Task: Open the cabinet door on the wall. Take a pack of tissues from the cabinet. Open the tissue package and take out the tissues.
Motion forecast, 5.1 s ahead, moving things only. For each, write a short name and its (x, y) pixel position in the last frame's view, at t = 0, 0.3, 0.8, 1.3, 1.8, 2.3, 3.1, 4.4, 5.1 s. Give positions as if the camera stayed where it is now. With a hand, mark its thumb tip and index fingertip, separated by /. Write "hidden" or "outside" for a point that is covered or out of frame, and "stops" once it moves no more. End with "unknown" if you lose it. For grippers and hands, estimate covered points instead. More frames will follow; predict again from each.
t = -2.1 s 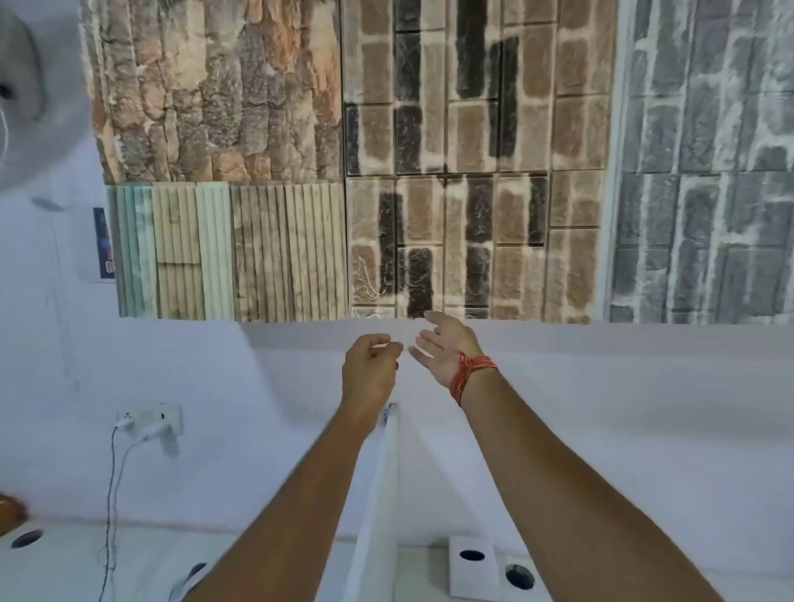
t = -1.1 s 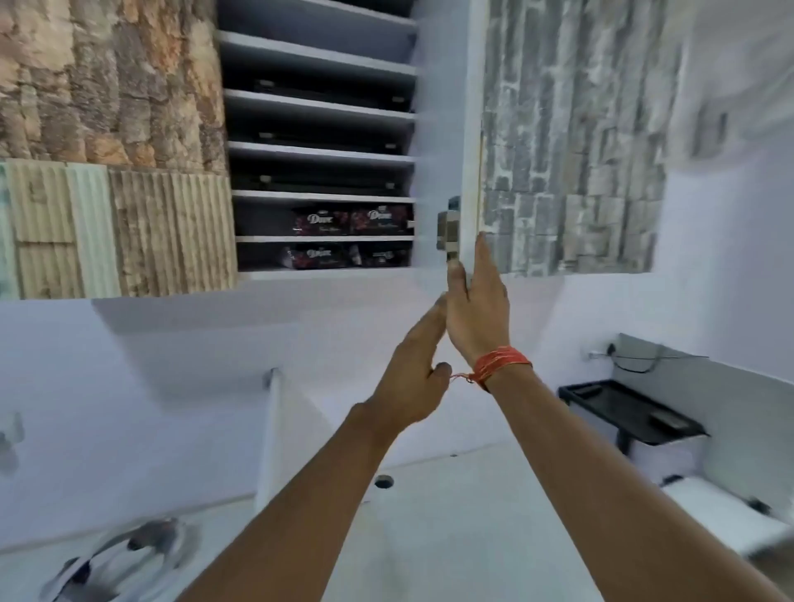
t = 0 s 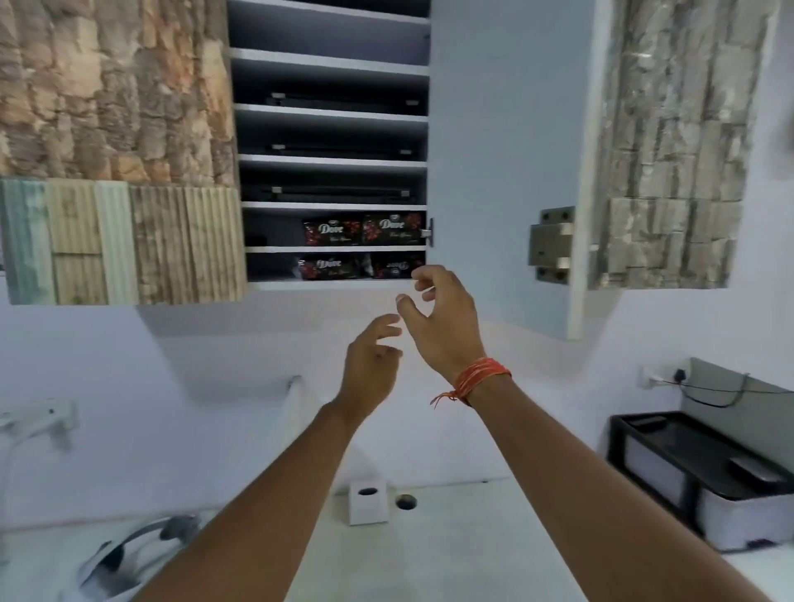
black and clear Dove tissue wrapper: (330, 266) (330, 266) (317, 266) (332, 300) (358, 434) (348, 499) (349, 521) (342, 508) (350, 507)
stack of white tissues: hidden hidden hidden (338, 279) hidden hidden (366, 566) (366, 503) (367, 588)
left hand: (391, 352)/(403, 321) (292, 313)/(287, 286) (278, 290)/(276, 265) (288, 344)/(292, 327) (339, 486)/(345, 481) (348, 526)/(352, 526) (334, 574)/(341, 572) (314, 573)/(313, 573) (318, 543)/(306, 535)
right hand: (402, 296)/(412, 276) (318, 283)/(339, 270) (295, 280)/(328, 262) (346, 316)/(345, 306) (379, 459)/(370, 446) (360, 550)/(356, 534) (365, 512)/(373, 529) (368, 483)/(365, 481) (365, 497)/(376, 485)

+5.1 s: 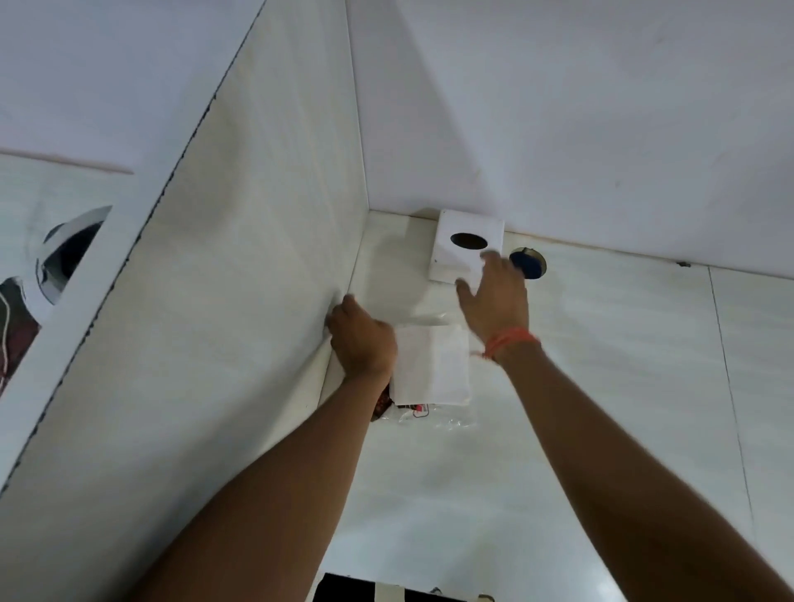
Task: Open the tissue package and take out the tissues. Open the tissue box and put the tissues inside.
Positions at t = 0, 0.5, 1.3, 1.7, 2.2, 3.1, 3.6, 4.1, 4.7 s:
stack of white tissues: (431, 365) (431, 365) (431, 365) (431, 365) (431, 365) (431, 359) (410, 318) (440, 356) (451, 369)
white plastic tissue box: (465, 246) (470, 269) (508, 337) (491, 312) (524, 346) (524, 364) (496, 362) (458, 392) (458, 392)
gray square tissue box lid: hidden (451, 272) (495, 364) (484, 356) (420, 279) (412, 291) stops
left hand: (365, 324)/(348, 299) (439, 267)/(416, 257) (498, 356)/(471, 321) (476, 318)/(467, 321) (449, 281)/(381, 275) (452, 383)/(401, 353) (430, 347)/(424, 317) (460, 393)/(453, 355) (432, 356)/(424, 372)
right hand: (461, 277)/(486, 256) (497, 259)/(484, 262) (532, 262)/(513, 295) (500, 299)/(488, 299) (566, 336)/(548, 340) (569, 356)/(549, 356) (530, 347)/(505, 345) (536, 339)/(516, 360) (475, 356)/(489, 348)

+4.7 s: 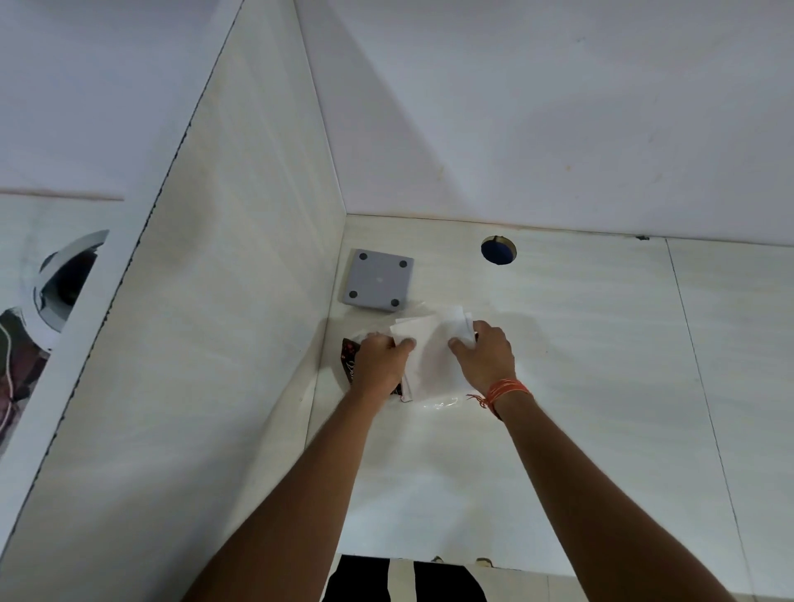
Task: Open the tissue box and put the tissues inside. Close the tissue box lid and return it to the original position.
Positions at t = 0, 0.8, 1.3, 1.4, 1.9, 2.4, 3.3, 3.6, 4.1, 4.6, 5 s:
white plastic tissue box: (442, 387) (442, 387) (442, 387) (442, 387) (442, 387) (442, 387) (442, 387) (442, 387) (442, 387) (450, 399) (432, 349)
gray square tissue box lid: (378, 281) (378, 281) (378, 281) (378, 281) (378, 281) (384, 269) (450, 371) (453, 372) (446, 371) (444, 366) (438, 373)
left hand: (413, 341)/(407, 356) (416, 356)/(402, 336) (422, 382)/(415, 353) (431, 378)/(416, 340) (392, 304)/(382, 295) (346, 279)/(359, 283) (405, 369)/(416, 369) (405, 376)/(414, 384) (401, 370)/(411, 372) (411, 374)/(403, 363) (406, 317)/(400, 329)
right hand: (453, 338)/(466, 330) (450, 346)/(471, 317) (454, 373)/(448, 362) (446, 365)/(444, 348) (432, 312)/(431, 303) (414, 276)/(420, 274) (481, 363)/(478, 347) (477, 368)/(476, 353) (476, 362)/(477, 349) (467, 369)/(471, 361) (475, 364)/(469, 343)

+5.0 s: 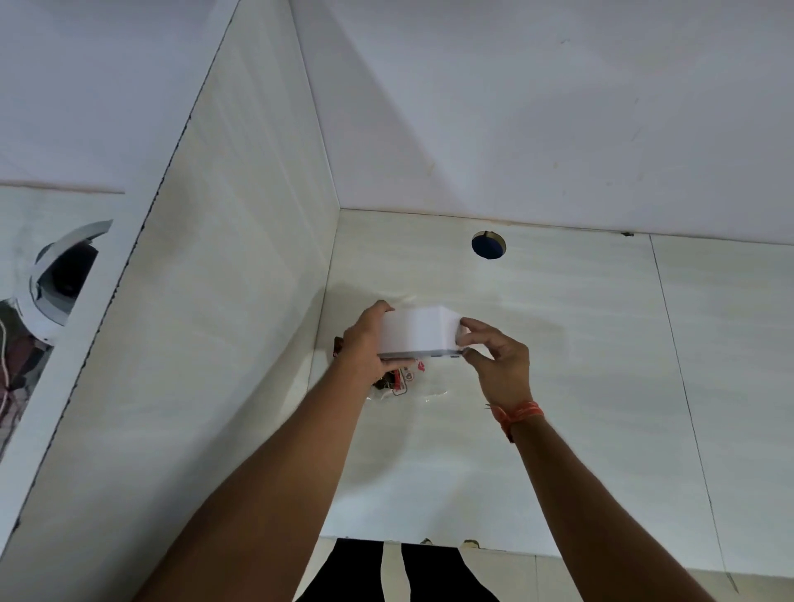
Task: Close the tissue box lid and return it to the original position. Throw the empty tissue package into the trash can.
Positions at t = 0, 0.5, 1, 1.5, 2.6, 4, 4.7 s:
black and clear Dove tissue wrapper: (399, 377) (399, 377) (399, 377) (404, 380) (446, 383) (497, 580) outside
white plastic tissue box: (418, 331) (429, 298) (426, 236) stops
left hand: (397, 308)/(392, 320) (402, 288)/(409, 292) (403, 230)/(397, 252) (369, 365)/(374, 360) (449, 390)/(455, 379) (487, 566)/(491, 537) outside
right hand: (463, 354)/(457, 333) (453, 285)/(450, 282) (446, 220)/(444, 230) (430, 394)/(450, 401) (466, 333)/(462, 335) (517, 572)/(537, 543) outside

